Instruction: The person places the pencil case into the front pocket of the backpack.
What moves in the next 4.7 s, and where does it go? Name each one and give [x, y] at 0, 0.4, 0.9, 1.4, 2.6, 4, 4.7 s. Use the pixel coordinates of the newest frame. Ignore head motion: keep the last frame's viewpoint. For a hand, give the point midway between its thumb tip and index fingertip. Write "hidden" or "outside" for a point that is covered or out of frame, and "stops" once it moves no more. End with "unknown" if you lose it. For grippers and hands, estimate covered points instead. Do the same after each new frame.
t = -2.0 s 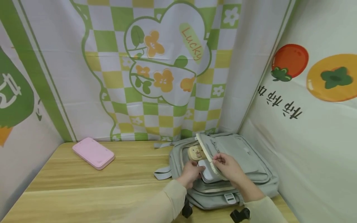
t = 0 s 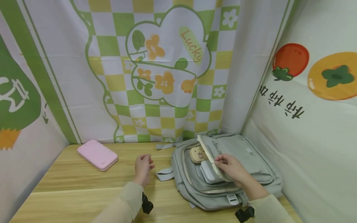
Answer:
pink pencil case: [98, 155] [98, 155] [98, 155] [98, 153] hidden [86, 161] [113, 152]
left hand: [152, 154] [133, 153] [105, 155] [100, 162] unknown

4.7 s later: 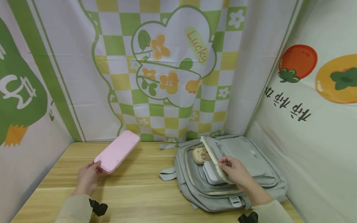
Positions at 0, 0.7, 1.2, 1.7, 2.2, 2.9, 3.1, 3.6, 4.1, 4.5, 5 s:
pink pencil case: [117, 151] [153, 149] [174, 148] [186, 151] [191, 154] [196, 154] [197, 154] [198, 155] [200, 155] [202, 157] [203, 159]
left hand: [104, 159] [136, 152] [156, 149] [168, 149] [175, 150] [185, 148] [188, 148] [194, 149] [200, 149] [203, 148] [205, 149]
right hand: [220, 162] [222, 162] [223, 161] [223, 161] [224, 162] [221, 163] [220, 163] [218, 164] [215, 165] stops

